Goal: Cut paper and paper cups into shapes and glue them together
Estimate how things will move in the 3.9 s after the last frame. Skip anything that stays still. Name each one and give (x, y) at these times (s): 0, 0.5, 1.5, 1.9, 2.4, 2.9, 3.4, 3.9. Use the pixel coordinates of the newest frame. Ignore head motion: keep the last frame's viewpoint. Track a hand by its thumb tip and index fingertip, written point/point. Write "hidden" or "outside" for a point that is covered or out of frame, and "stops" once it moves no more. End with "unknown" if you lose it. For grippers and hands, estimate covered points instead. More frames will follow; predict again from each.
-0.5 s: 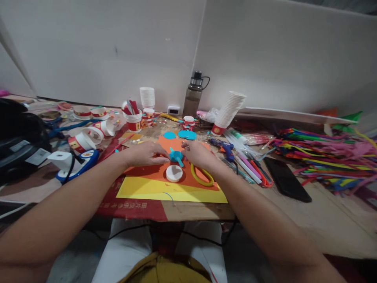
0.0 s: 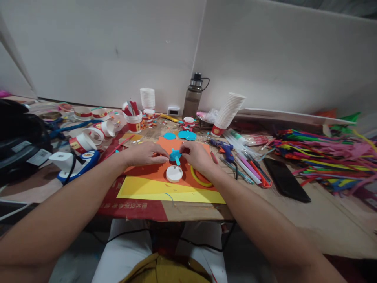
blue paper circle with strips: (176, 156) (183, 139) (184, 142) (192, 132) (191, 135) (195, 133) (186, 142) (187, 142)
round orange paper piece: hidden (161, 139) (172, 141) (175, 138) (173, 138) (178, 137) (176, 138) hidden
left hand: (168, 159)/(169, 161) (161, 124)/(167, 135) (177, 126)/(183, 136) (170, 126)/(181, 132) (168, 126)/(180, 131) (173, 127)/(182, 128) (174, 127)/(182, 132) (180, 133)/(187, 134)
right hand: (185, 154)/(180, 154) (188, 142)/(191, 140) (190, 140)/(191, 142) (196, 134)/(199, 136) (195, 135)/(198, 137) (199, 133)/(199, 134) (192, 139)/(192, 141) (194, 138)/(192, 140)

